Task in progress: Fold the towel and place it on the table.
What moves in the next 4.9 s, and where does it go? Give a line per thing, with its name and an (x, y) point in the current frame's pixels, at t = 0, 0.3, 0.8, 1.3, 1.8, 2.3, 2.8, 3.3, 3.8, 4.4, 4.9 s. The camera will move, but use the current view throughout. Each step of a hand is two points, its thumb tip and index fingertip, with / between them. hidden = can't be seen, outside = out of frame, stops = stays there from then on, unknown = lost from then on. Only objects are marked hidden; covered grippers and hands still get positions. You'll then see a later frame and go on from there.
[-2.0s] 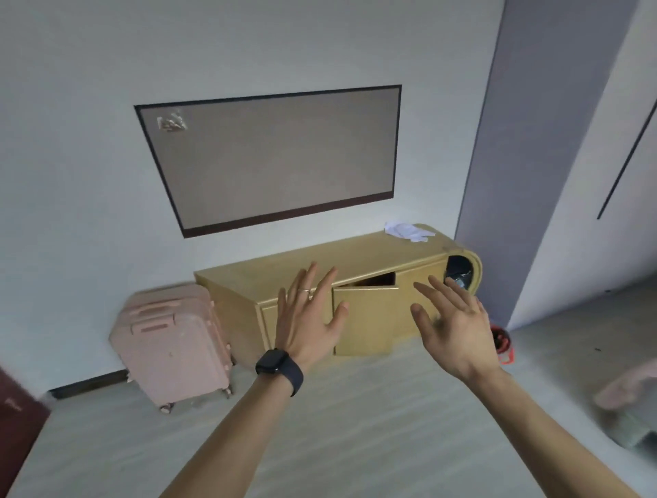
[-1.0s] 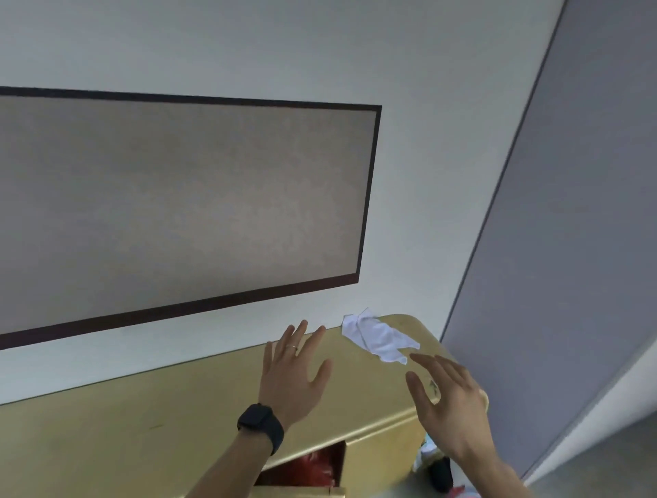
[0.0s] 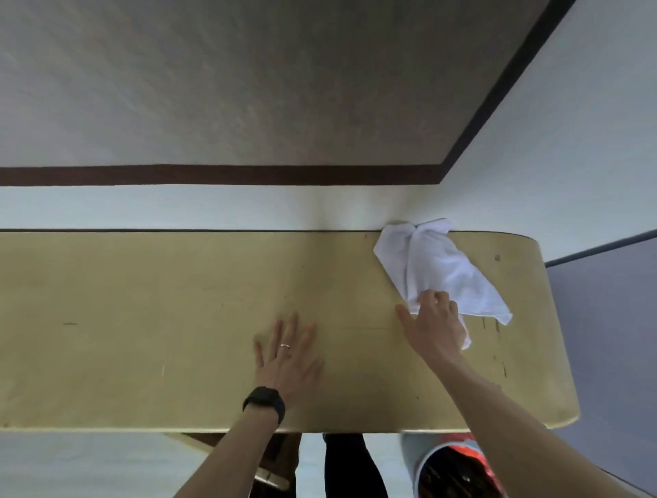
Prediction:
small white towel: (419, 270) (417, 273) (374, 404) (218, 424) (187, 296) (225, 397) (224, 389) (232, 383) (231, 383) (238, 375) (237, 336)
left hand: (319, 357)/(309, 319) (313, 362)/(310, 321) (389, 371)/(403, 317) (128, 381)/(160, 361) (56, 318)/(76, 308) (141, 477)/(152, 464) (159, 367)/(161, 363) (172, 348)/(178, 347) (174, 351)/(174, 340) (207, 378)/(211, 345) (207, 396)/(211, 374)
right hand: (402, 304)/(423, 298) (445, 314)/(441, 309) (382, 378)/(371, 364) (289, 400)/(286, 388) (281, 316)/(279, 305) (292, 457)/(291, 453) (290, 368)/(289, 365) (294, 354)/(292, 349) (293, 357)/(297, 347) (250, 382)/(271, 353) (240, 350)/(241, 325)

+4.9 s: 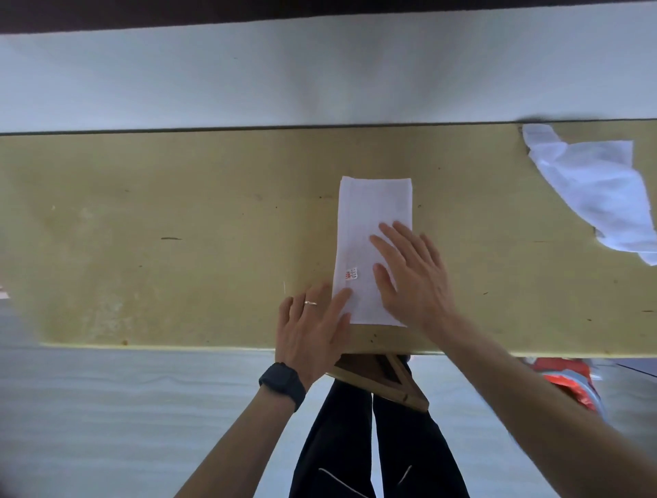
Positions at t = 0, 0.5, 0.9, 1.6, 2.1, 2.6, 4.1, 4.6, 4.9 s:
small white towel: (370, 249) (370, 289) (365, 285) (366, 262) (367, 261) (366, 263) hidden hidden hidden
left hand: (343, 315)/(343, 292) (323, 347)/(347, 343) (345, 346)/(346, 338) (335, 237)/(334, 245) (343, 239)/(321, 239) (349, 251)/(322, 252) unknown
right hand: (382, 264)/(379, 236) (401, 348)/(383, 341) (399, 338)/(396, 330) (400, 229)/(394, 241) (401, 238)/(420, 234) (382, 249)/(403, 247) unknown

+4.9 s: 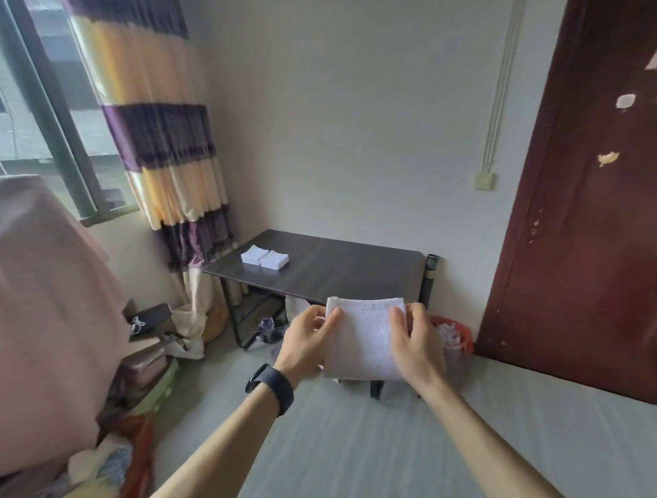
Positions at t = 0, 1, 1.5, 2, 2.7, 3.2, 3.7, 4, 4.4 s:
small white towel: (364, 339) (236, 247) (241, 240) (262, 241) (271, 247) (272, 250) (275, 243) (275, 243) hidden
left hand: (340, 309)/(333, 327) (230, 251)/(229, 253) (240, 246)/(239, 248) (261, 244)/(261, 248) (270, 250)/(269, 252) (270, 259)/(275, 255) (276, 249)/(280, 253) (315, 233)/(326, 228) (365, 239)/(382, 228)
right hand: (397, 309)/(400, 324) (249, 246)/(250, 244) (254, 244)/(255, 243) (274, 247)/(276, 249) (283, 254)/(286, 257) (277, 258)/(285, 256) (282, 249)/(288, 250) (321, 241)/(330, 240) (357, 249)/(371, 249)

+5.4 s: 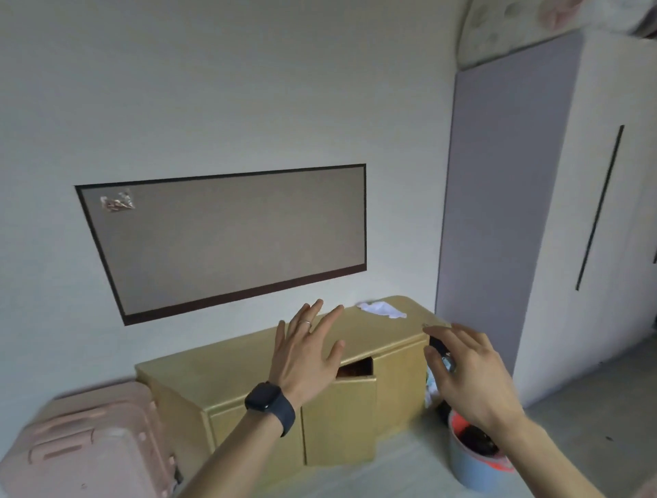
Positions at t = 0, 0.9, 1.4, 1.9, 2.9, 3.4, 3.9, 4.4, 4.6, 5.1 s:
small white towel: (382, 309) (382, 309) (382, 309) (380, 307) (372, 298) (358, 289) (353, 294) (343, 287) (344, 310) (354, 332)
left hand: (340, 338)/(339, 303) (365, 276)/(362, 266) (374, 315)/(371, 313) (373, 330)/(367, 326) (361, 294)/(360, 299) (340, 284)/(339, 286) (328, 280)/(327, 282) (321, 286)/(322, 287) (325, 317)/(328, 317) (338, 338)/(340, 341)
right hand: (429, 351)/(425, 336) (406, 276)/(405, 271) (405, 310)/(405, 308) (399, 310)/(400, 311) (379, 281)/(377, 279) (374, 277)/(377, 273) (369, 271)/(367, 272) (365, 282)/(363, 280) (373, 309)/(370, 306) (381, 331)/(380, 334)

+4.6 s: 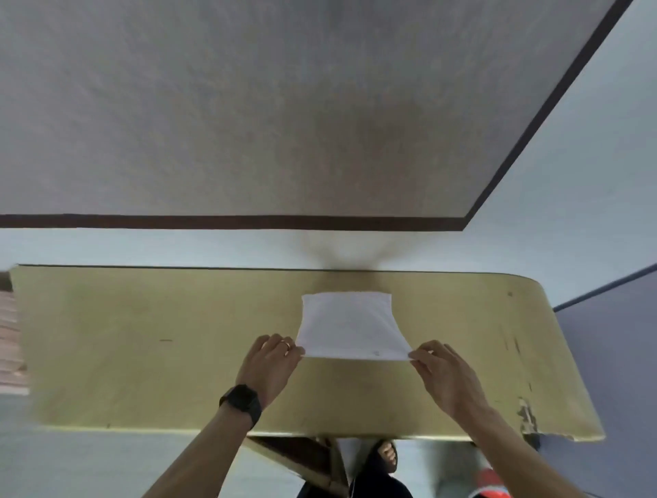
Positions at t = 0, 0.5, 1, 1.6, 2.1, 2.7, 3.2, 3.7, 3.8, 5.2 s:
small white towel: (350, 327) (351, 381) (351, 366) (352, 363) (351, 363) (351, 363) (352, 360) (341, 349) (341, 349) (346, 362)
left hand: (285, 359)/(293, 356) (298, 411)/(302, 412) (305, 338)/(308, 335) (304, 337)/(309, 335) (304, 338)/(306, 335) (303, 333)/(303, 334) (323, 365)/(321, 347) (324, 392)/(325, 380) (325, 402)/(326, 381) (329, 337)/(325, 332)
right hand: (414, 369)/(411, 360) (407, 422)/(403, 419) (400, 343)/(397, 341) (399, 333)/(398, 334) (388, 337)/(385, 335) (392, 335)/(390, 333) (363, 374)/(375, 354) (350, 339)/(348, 320) (352, 363)/(354, 341) (368, 343)/(366, 352)

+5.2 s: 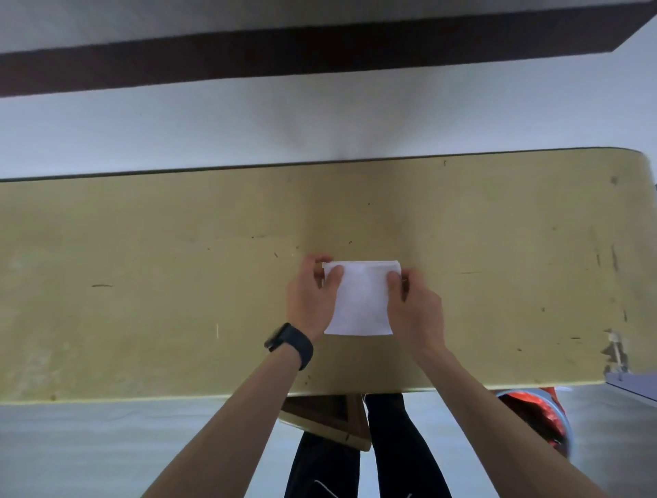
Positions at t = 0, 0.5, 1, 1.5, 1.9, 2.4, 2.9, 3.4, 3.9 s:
small white towel: (362, 298) (363, 294) (374, 290) (376, 292) (375, 291) (349, 342) hidden hidden hidden
left hand: (336, 266)/(330, 259) (334, 256)/(335, 256) (359, 299)/(351, 268) (357, 293)/(351, 258) (354, 279)/(338, 279) (303, 349)/(303, 338) unknown
right hand: (396, 272)/(392, 283) (393, 267)/(398, 279) (392, 291)/(407, 267) (391, 294)/(412, 261) (387, 279)/(405, 278) (396, 285)/(394, 290) unknown

